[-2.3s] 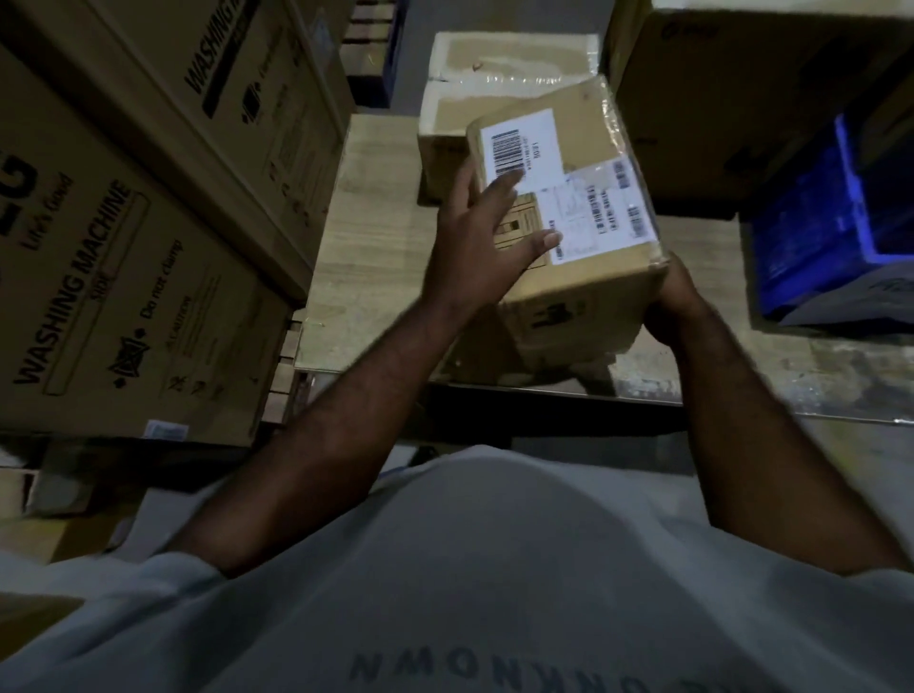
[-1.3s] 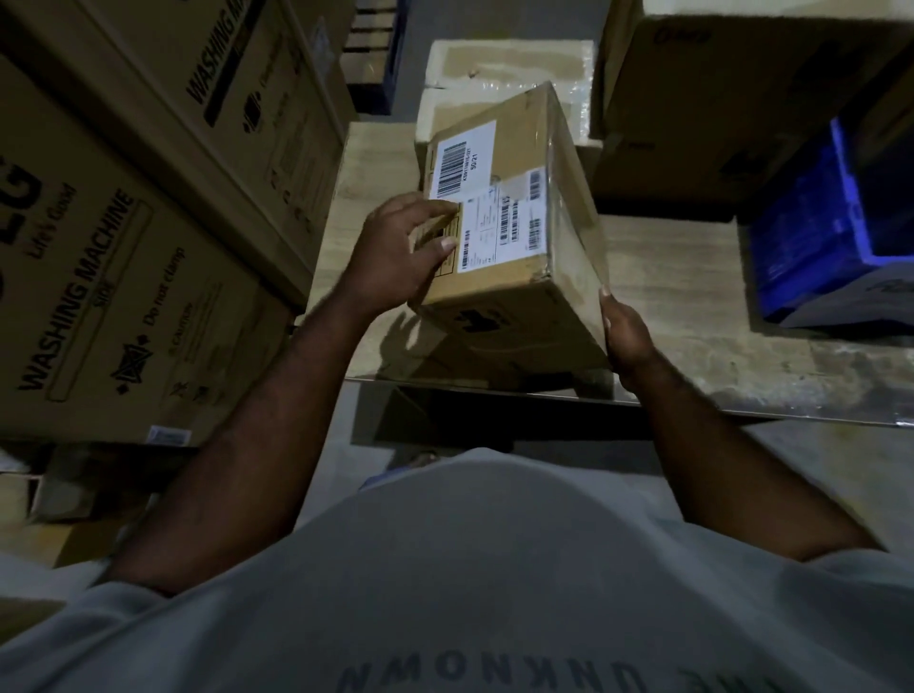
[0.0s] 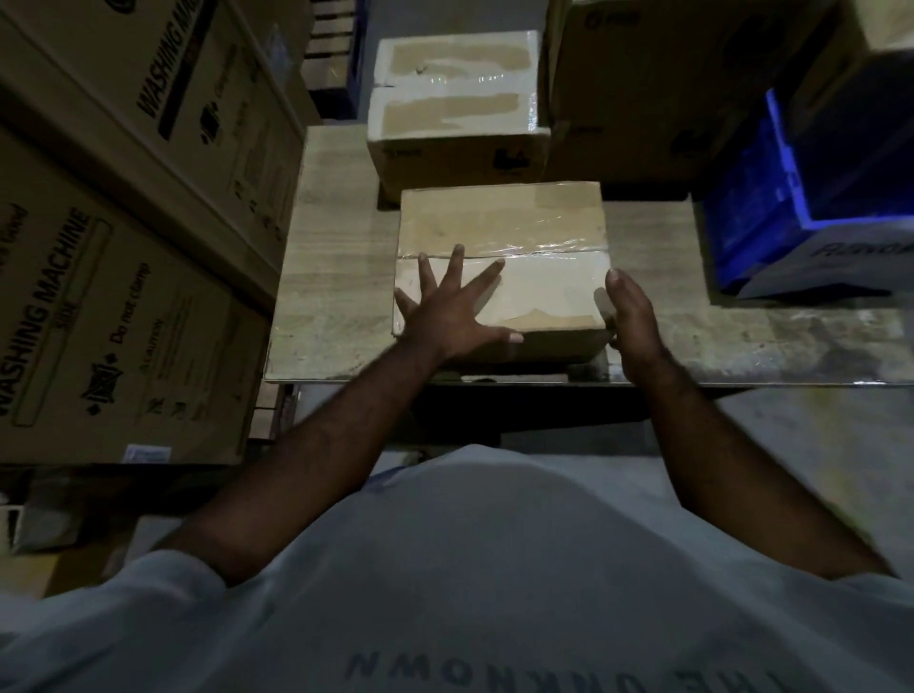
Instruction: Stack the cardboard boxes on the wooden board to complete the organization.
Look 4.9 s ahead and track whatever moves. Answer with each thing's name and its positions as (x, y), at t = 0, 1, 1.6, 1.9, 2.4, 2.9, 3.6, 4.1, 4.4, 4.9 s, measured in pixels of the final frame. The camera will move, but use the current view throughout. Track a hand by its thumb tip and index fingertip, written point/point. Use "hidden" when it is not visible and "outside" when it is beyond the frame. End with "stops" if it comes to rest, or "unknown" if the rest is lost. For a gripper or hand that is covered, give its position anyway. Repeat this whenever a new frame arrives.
small taped PICO cardboard box: (501, 272) (460, 224) (509, 198) (509, 197) (524, 198) (486, 243) (504, 263) stops
left hand: (520, 341)/(499, 261) (506, 250)/(446, 204) (465, 223)/(442, 187) (466, 225)/(442, 189) (475, 233)/(459, 216) (508, 322)/(548, 254) (473, 351)/(450, 253) (465, 358)/(451, 255) (493, 308)/(455, 244) (495, 276)/(457, 214)
right hand: (606, 273)/(589, 275) (561, 243)/(580, 231) (580, 198)/(583, 177) (583, 201)/(581, 184) (616, 194)/(596, 181) (587, 303)/(573, 298) (537, 300)/(567, 257) (536, 300)/(563, 259) (535, 292)/(564, 258) (541, 263)/(572, 220)

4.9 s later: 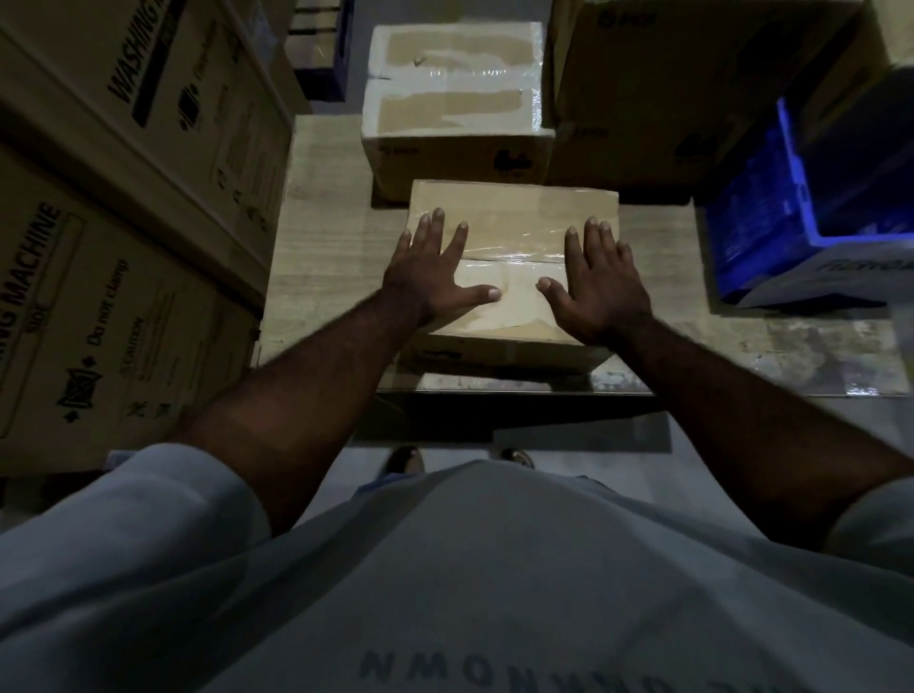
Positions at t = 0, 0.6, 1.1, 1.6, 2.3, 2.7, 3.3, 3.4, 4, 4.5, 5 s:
small taped PICO cardboard box: (511, 274) (507, 273) (511, 274) (514, 242) (546, 244) (549, 248) (546, 250) (548, 252) (540, 245) (539, 246) (630, 240)
left hand: (499, 289)/(458, 221) (495, 252)/(456, 191) (452, 276)/(388, 227) (459, 269)/(432, 218) (454, 296)/(534, 243) (504, 309)/(524, 211) (540, 323)/(518, 216) (548, 320)/(515, 217) (532, 206)/(489, 143) (418, 187)/(426, 202) (525, 236)/(479, 233)
right hand: (546, 277)/(579, 231) (550, 242)/(578, 199) (562, 272)/(602, 233) (576, 284)/(634, 266) (517, 352)/(506, 352) (673, 290)/(664, 267) (583, 311)/(592, 214) (575, 310)/(591, 214) (590, 208)/(608, 146) (484, 265)/(521, 186) (548, 237)/(557, 170)

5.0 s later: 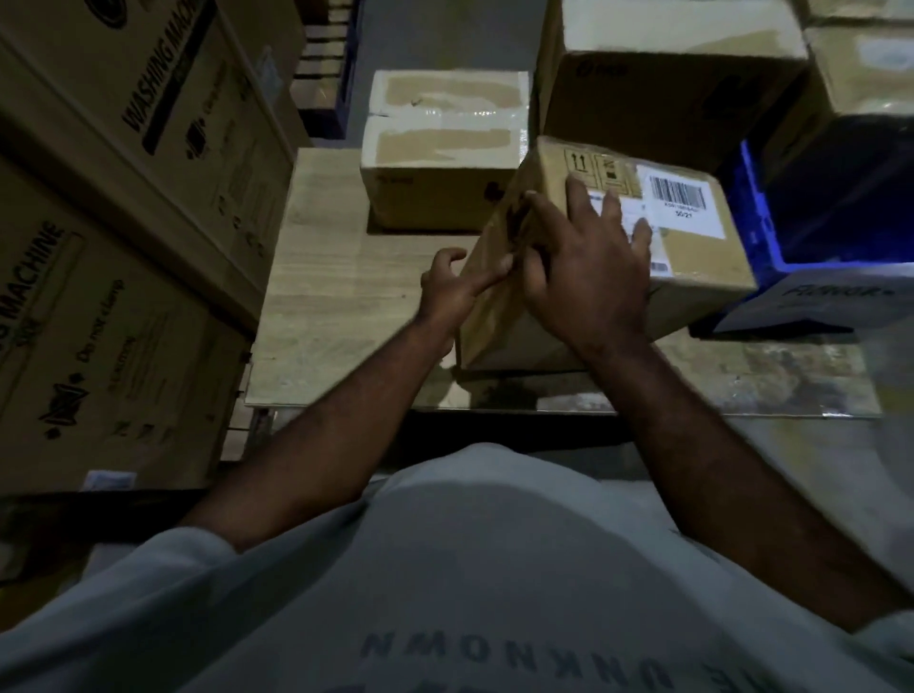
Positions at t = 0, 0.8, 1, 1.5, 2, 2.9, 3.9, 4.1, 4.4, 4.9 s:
small taped PICO cardboard box: (607, 257) (507, 276) (501, 282) (501, 284) (499, 286) (493, 282) (539, 257) (542, 263) stops
left hand: (511, 254)/(468, 252) (453, 271)/(390, 252) (446, 282)/(393, 260) (486, 315)/(448, 257) (480, 266)/(449, 225) (397, 231)/(378, 234) (522, 309)/(546, 217) (515, 308)/(524, 210) (523, 307)/(521, 212) (548, 289)/(522, 211)
right hand: (531, 252)/(539, 193) (604, 278)/(612, 238) (597, 287)/(602, 253) (516, 320)/(555, 266) (532, 261)/(565, 226) (566, 264)/(590, 232) (640, 238)/(602, 236) (642, 218)/(643, 191) (543, 283)/(580, 223) (556, 261)/(576, 222)

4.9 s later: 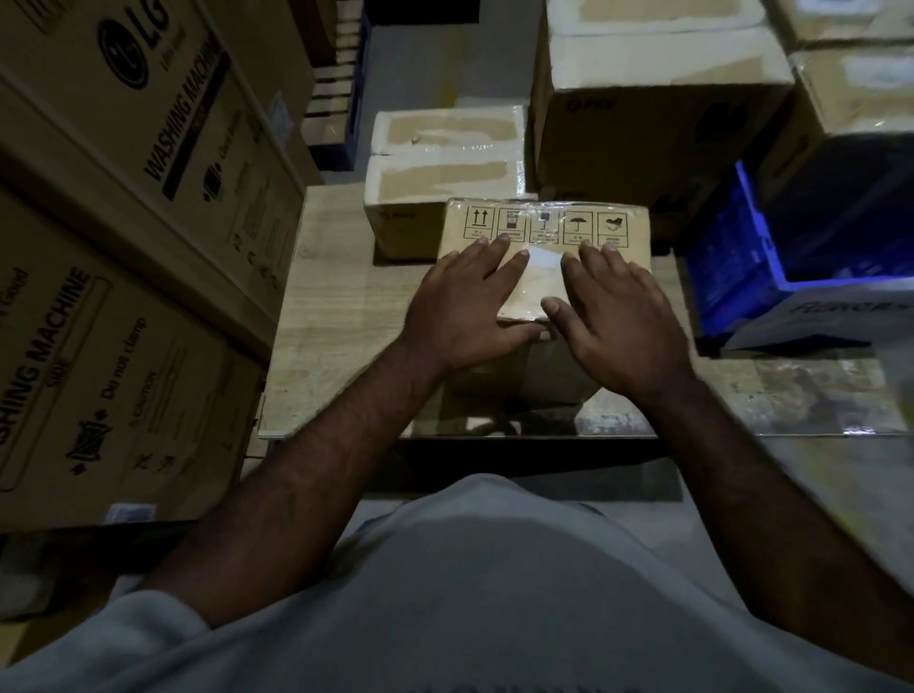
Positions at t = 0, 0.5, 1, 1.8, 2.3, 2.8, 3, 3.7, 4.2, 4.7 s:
small taped PICO cardboard box: (543, 293) (541, 293) (542, 294) (508, 321) (481, 331) (473, 327) (477, 327) (482, 342) (399, 226) (410, 69)
left hand: (545, 323)/(517, 247) (520, 260)/(498, 211) (487, 261)/(460, 246) (469, 274)/(414, 266) (422, 345)/(372, 324) (443, 372)/(424, 338) (433, 368)/(418, 336) (443, 363)/(400, 340) (331, 239)/(295, 221) (353, 59)/(327, 51)
right hand: (551, 296)/(570, 256) (578, 241)/(593, 208) (608, 233)/(631, 199) (550, 354)/(561, 356) (454, 425)/(459, 403) (526, 327)/(547, 299) (539, 325)/(568, 286) (543, 354)/(555, 316) (466, 277)/(482, 220) (463, 135)/(482, 61)

